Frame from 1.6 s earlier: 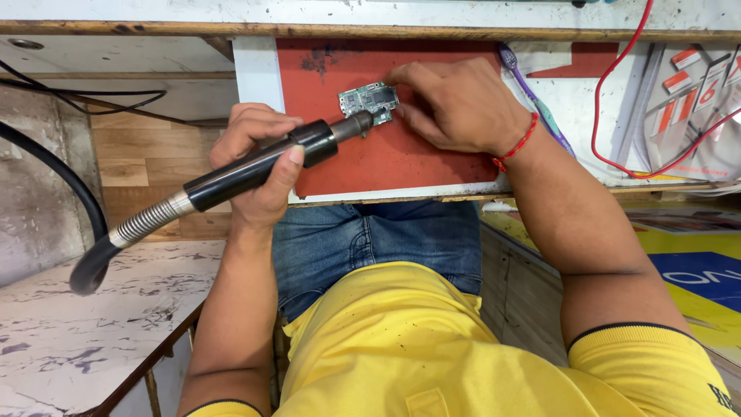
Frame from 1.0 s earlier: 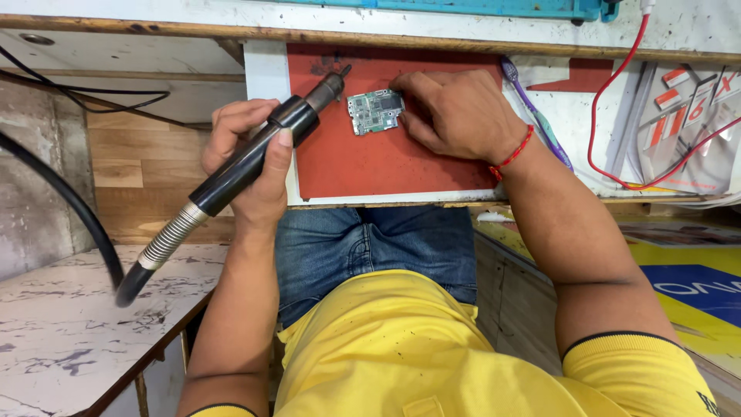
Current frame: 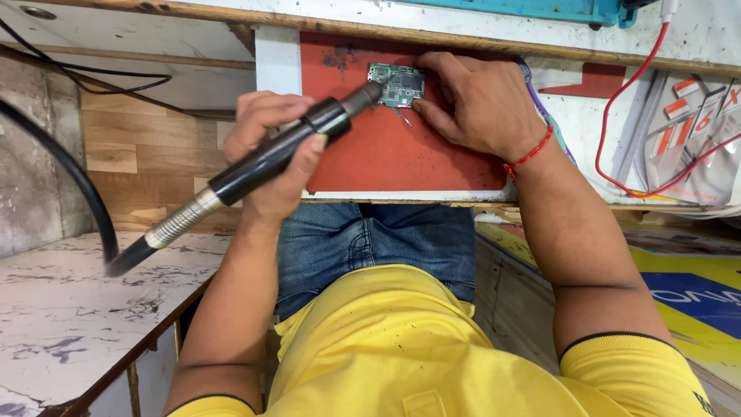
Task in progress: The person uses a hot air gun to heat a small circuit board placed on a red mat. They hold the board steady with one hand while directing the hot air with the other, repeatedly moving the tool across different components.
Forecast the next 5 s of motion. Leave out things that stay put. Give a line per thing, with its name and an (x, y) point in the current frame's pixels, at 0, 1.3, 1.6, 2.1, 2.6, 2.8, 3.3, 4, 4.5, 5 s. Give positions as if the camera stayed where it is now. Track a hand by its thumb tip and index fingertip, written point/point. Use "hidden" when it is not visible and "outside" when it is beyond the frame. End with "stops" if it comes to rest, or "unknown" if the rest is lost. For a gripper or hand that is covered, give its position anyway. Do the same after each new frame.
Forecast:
black hot air gun: (262, 161) (262, 164) (278, 177) (277, 173) (282, 176) (281, 175) (279, 168) (282, 171) (273, 170) (276, 163)
small green circuit board: (396, 86) (390, 103) (390, 100) (391, 98) (391, 100) (391, 100) (390, 99) (392, 100) (396, 96) (391, 104)
left hand: (320, 136)/(303, 113) (327, 141)/(309, 118) (346, 163)/(331, 138) (345, 150)/(328, 130) (349, 159)/(336, 136) (350, 158)/(335, 136) (348, 150)/(329, 126) (349, 156)/(330, 130) (339, 149)/(321, 130) (341, 136)/(320, 114)

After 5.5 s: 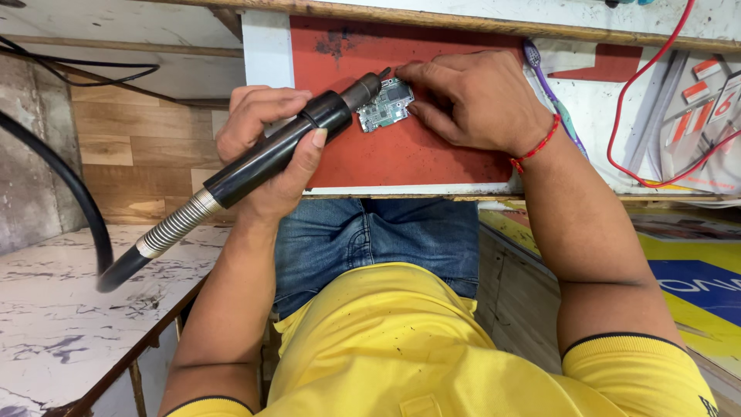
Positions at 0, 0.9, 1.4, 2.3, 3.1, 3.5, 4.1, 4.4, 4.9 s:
black hot air gun: (261, 161) (250, 162) (243, 159) (255, 174) (264, 171) (255, 163) (260, 168) (246, 165) (251, 170)
left hand: (324, 128)/(301, 107) (315, 131)/(293, 110) (303, 123)/(287, 102) (326, 150)/(310, 134) (334, 150)/(314, 127) (319, 137)/(299, 115) (330, 147)/(309, 121) (309, 133)/(291, 112) (323, 146)/(304, 119)

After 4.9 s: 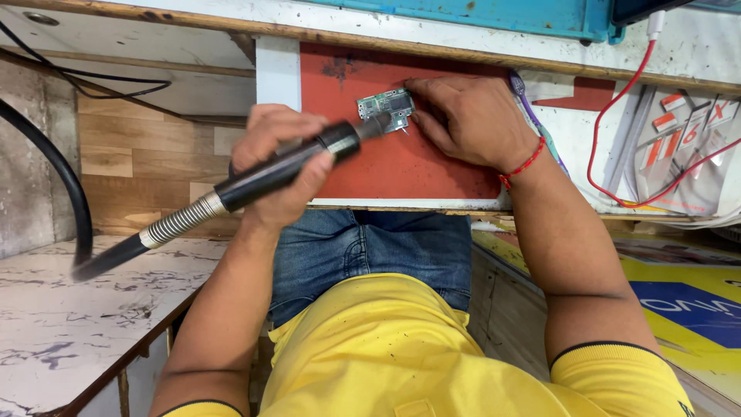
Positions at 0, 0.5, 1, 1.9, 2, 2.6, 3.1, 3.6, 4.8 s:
black hot air gun: (266, 176) (278, 181) (269, 189) (278, 188) (256, 172) (268, 181) (271, 173) (273, 181) (289, 181)
left hand: (334, 155)/(317, 130) (347, 170)/(334, 143) (337, 174)/(325, 153) (341, 172)/(325, 148) (314, 142)/(299, 125) (337, 160)/(321, 138) (338, 159)/(323, 135) (344, 170)/(330, 146) (353, 170)/(336, 142)

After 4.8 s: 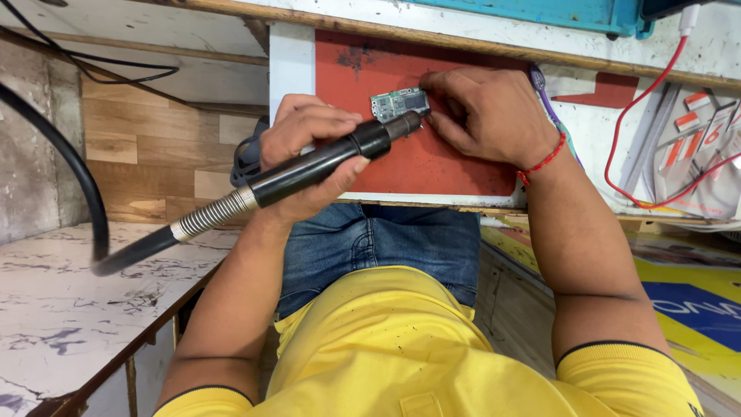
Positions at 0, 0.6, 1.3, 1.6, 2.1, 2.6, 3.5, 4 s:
black hot air gun: (301, 171) (281, 163) (272, 158) (285, 172) (286, 171) (281, 169) (274, 162) (275, 157)
small green circuit board: (401, 107) (396, 110) (411, 101) (408, 98) (413, 97) (416, 96) (408, 99) (407, 99)
left hand: (366, 162)/(350, 133) (348, 143)/(328, 120) (332, 131)/(317, 117) (350, 155)/(336, 134) (353, 158)/(337, 133) (348, 146)/(334, 125) (336, 134)/(321, 118) (340, 133)/(322, 112)

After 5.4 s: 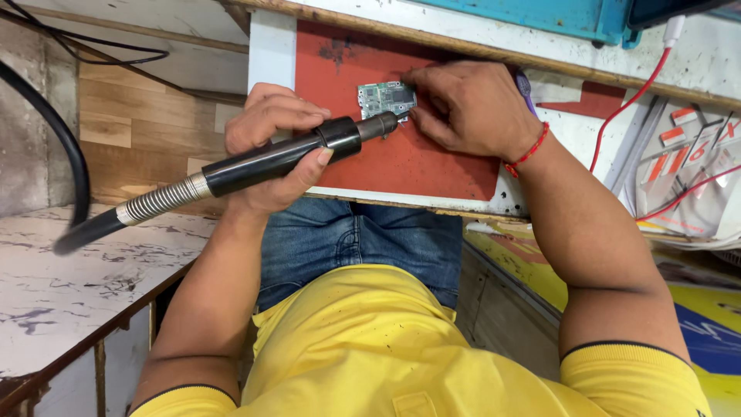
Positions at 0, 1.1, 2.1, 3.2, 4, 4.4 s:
black hot air gun: (259, 164) (248, 156) (241, 152) (251, 162) (254, 151) (252, 169)
left hand: (331, 153)/(317, 124) (318, 137)/(304, 118) (304, 120)/(289, 101) (321, 147)/(306, 121) (320, 135)/(302, 108) (323, 155)/(310, 131)

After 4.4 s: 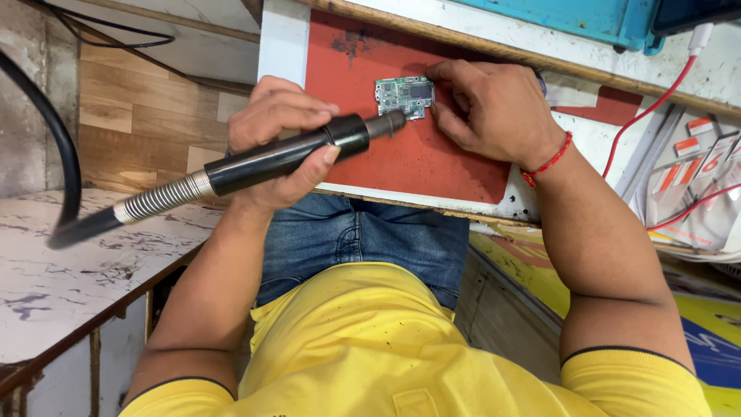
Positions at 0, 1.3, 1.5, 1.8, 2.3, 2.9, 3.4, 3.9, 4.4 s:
black hot air gun: (264, 161) (248, 141) (250, 148) (241, 138) (260, 142) (273, 153) (278, 158) (278, 157) (264, 148)
left hand: (337, 151)/(325, 125) (317, 117)/(307, 105) (319, 128)/(310, 113) (306, 107)/(293, 95) (331, 123)/(312, 97) (346, 149)/(332, 117) (343, 158)/(333, 126) (343, 155)/(333, 123) (337, 131)/(325, 113)
right hand: (436, 105)/(433, 73) (425, 119)/(423, 72) (426, 117)/(426, 72) (428, 117)/(427, 72) (434, 108)/(429, 70) stops

